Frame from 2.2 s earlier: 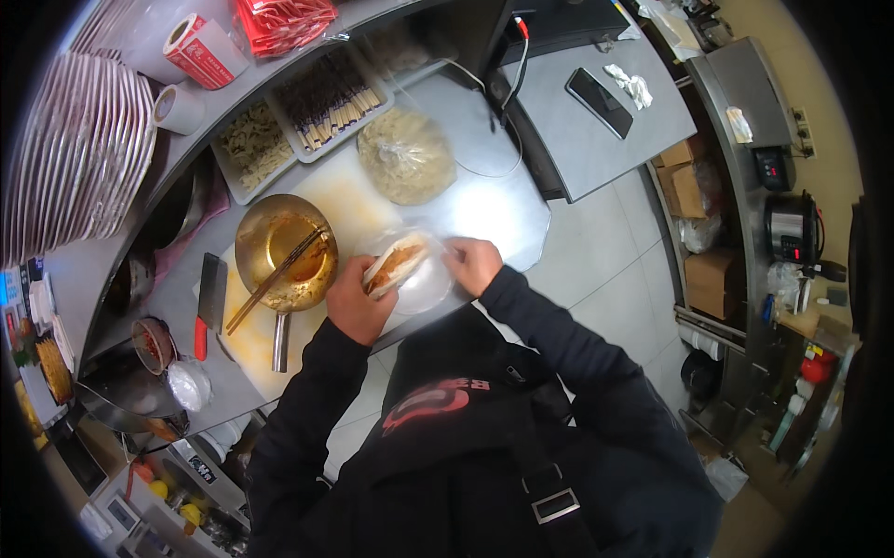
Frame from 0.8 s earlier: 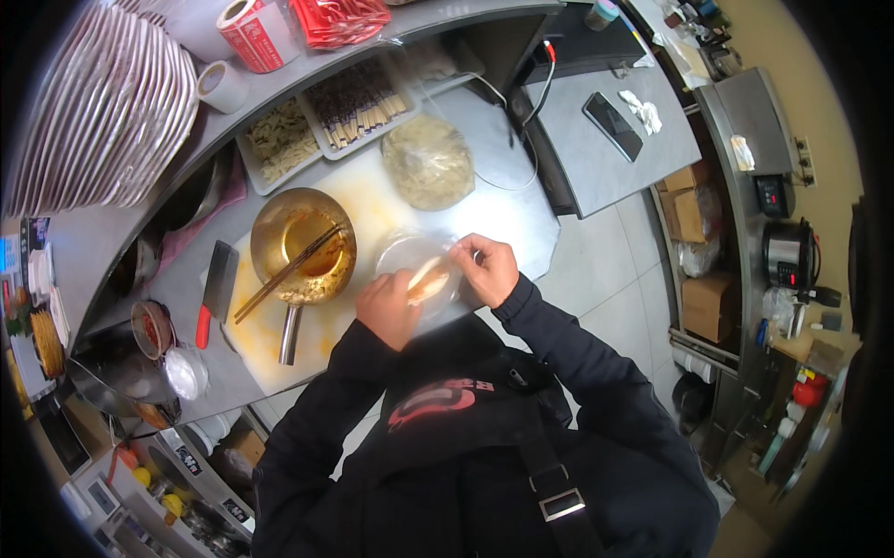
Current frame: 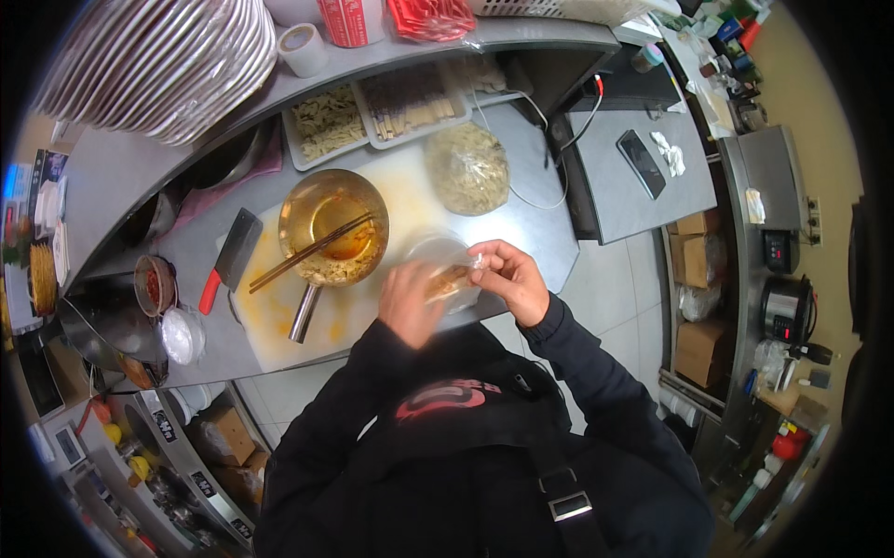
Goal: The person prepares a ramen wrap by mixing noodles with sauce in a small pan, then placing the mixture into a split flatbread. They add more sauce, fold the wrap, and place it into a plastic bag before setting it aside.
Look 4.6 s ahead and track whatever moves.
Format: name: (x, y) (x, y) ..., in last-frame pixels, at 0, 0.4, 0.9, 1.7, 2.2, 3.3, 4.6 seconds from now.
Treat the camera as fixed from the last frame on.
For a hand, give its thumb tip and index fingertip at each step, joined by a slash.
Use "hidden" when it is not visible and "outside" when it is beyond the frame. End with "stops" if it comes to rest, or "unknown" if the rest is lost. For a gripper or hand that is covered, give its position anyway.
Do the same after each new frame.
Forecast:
stuffed flatbread wrap: (444, 285) (436, 282) (436, 282) (446, 292) (447, 295) hidden (430, 270)
clear printed plastic bag: (450, 283) (432, 287) (430, 288) (447, 284) (446, 292) (448, 300) (426, 269)
plastic-lined bowl: (440, 269) (440, 269) (440, 269) (440, 269) (440, 269) (440, 269) (523, 229)
left hand: (432, 301)/(428, 271) (407, 312)/(410, 305) (393, 310)/(395, 307) (444, 284)/(450, 260) (431, 307)/(429, 307) (449, 275)/(462, 274) (421, 268)/(425, 250)
right hand: (478, 273)/(472, 256) (476, 271)/(469, 263) (482, 266)/(476, 263) (458, 282)/(452, 278) (461, 282)/(460, 277) (458, 288)/(443, 290) (543, 240)/(562, 218)

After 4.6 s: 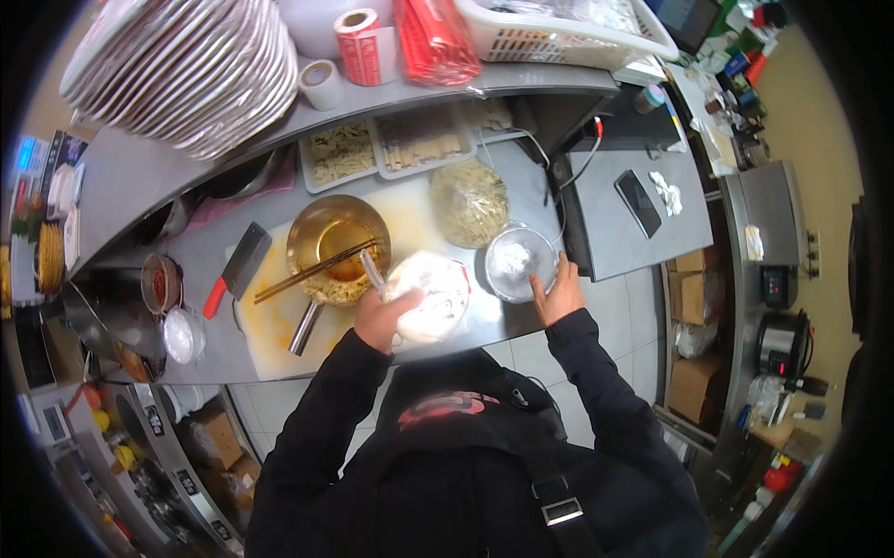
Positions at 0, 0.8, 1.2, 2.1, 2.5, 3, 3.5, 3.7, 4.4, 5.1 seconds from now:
stuffed flatbread wrap: (426, 297) (370, 364) (312, 374) (205, 458) (173, 427) (104, 414) (96, 342) (82, 354) stops
clear printed plastic bag: (423, 296) (368, 361) (309, 372) (203, 456) (172, 426) (103, 414) (96, 342) (82, 354) stops
plastic-lined bowl: (520, 264) (499, 303) stops
paper order receipt: hidden hidden hidden (37, 270) (37, 270) (37, 270) (37, 270) (37, 270) (37, 265) (27, 378)
left hand: (418, 295)/(423, 278) (346, 367)/(347, 344) (297, 394)/(294, 368) (197, 474)/(195, 459) (167, 438)/(164, 425) (108, 418)/(105, 409) (99, 345)/(101, 347) (76, 349)/(73, 349) (39, 258)/(37, 239) unknown
right hand: (537, 274)/(557, 255) (365, 354)/(363, 337) (312, 376)/(306, 363) (201, 457)/(199, 447) (169, 417)/(171, 413) (134, 379)/(136, 375) (131, 381)/(134, 374) (131, 382)/(134, 374) (136, 390)/(139, 380) (88, 390)/(84, 374)

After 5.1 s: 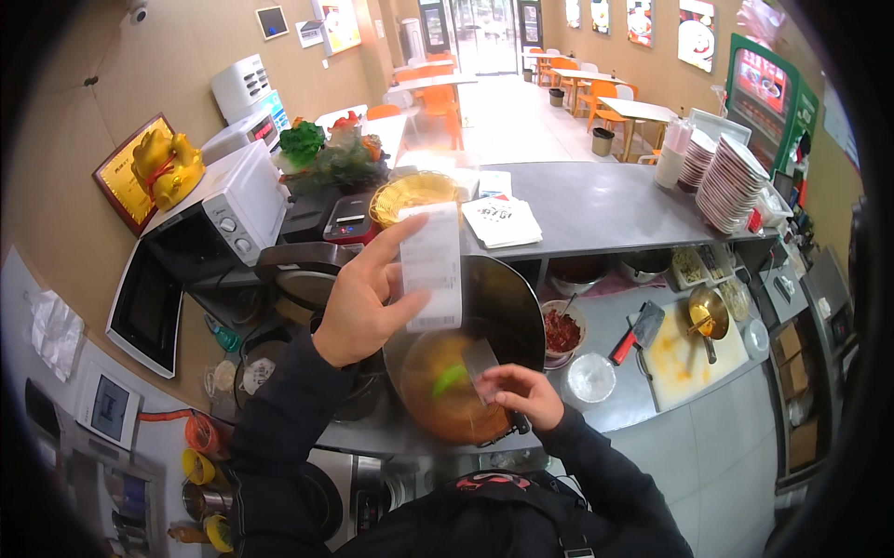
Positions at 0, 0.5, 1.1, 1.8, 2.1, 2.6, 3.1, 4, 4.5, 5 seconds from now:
paper order receipt: (432, 266) (445, 316) (504, 351) (552, 431) (624, 439) (648, 415) (598, 394) hidden hidden hidden
left hand: (425, 298)/(424, 220) (442, 323)/(420, 247) (438, 316)/(432, 287) (542, 438)/(549, 420) (630, 466)/(630, 456) (645, 425)/(646, 422) (597, 403)/(586, 407) (634, 416)/(632, 419) (649, 385)/(651, 389) (653, 365)/(653, 361)
right hand: (496, 398)/(485, 375) (459, 351)/(443, 338) (522, 389)/(506, 389) (562, 473)/(551, 458) (632, 478)/(624, 459) (699, 463)/(695, 454) (715, 450)/(708, 446) (698, 424)/(696, 427) (677, 388)/(674, 383) (667, 381)/(666, 379)

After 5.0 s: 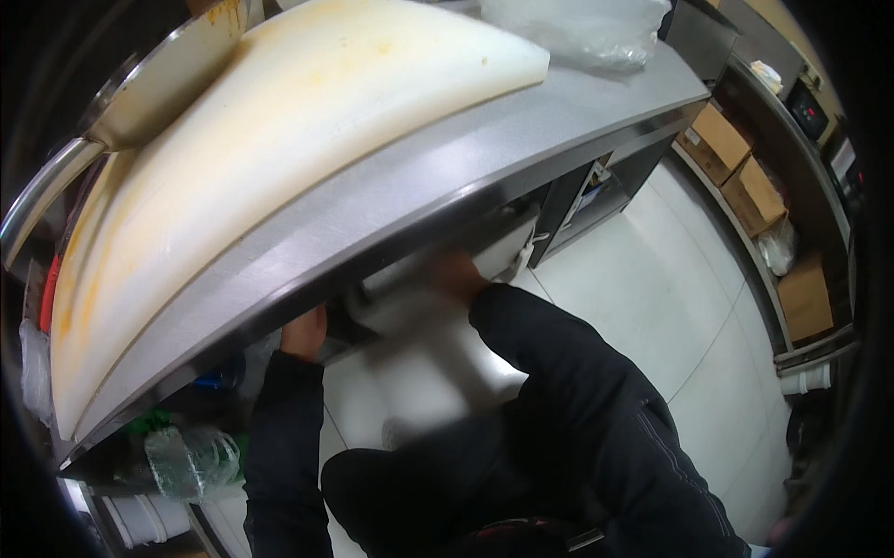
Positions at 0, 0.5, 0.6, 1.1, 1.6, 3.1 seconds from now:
gray insulated box with hinged lid: (412, 272) (484, 328) (493, 326) stops
white insulating cushion: hidden (476, 335) (476, 335) (478, 325) (426, 260) (384, 179)
clear plastic liner sheet: hidden hidden hidden hidden (502, 351) (456, 339)
left hand: (304, 268)/(309, 259) (336, 257)/(324, 228) (351, 271)/(345, 242) (473, 382)/(469, 381) (480, 352)/(481, 333) (383, 177)/(385, 161)
right hand: (431, 278)/(430, 273) (514, 404)/(511, 400) (514, 405)/(511, 400) (515, 406)/(508, 386) (520, 215)/(512, 198) (476, 333)/(479, 332)

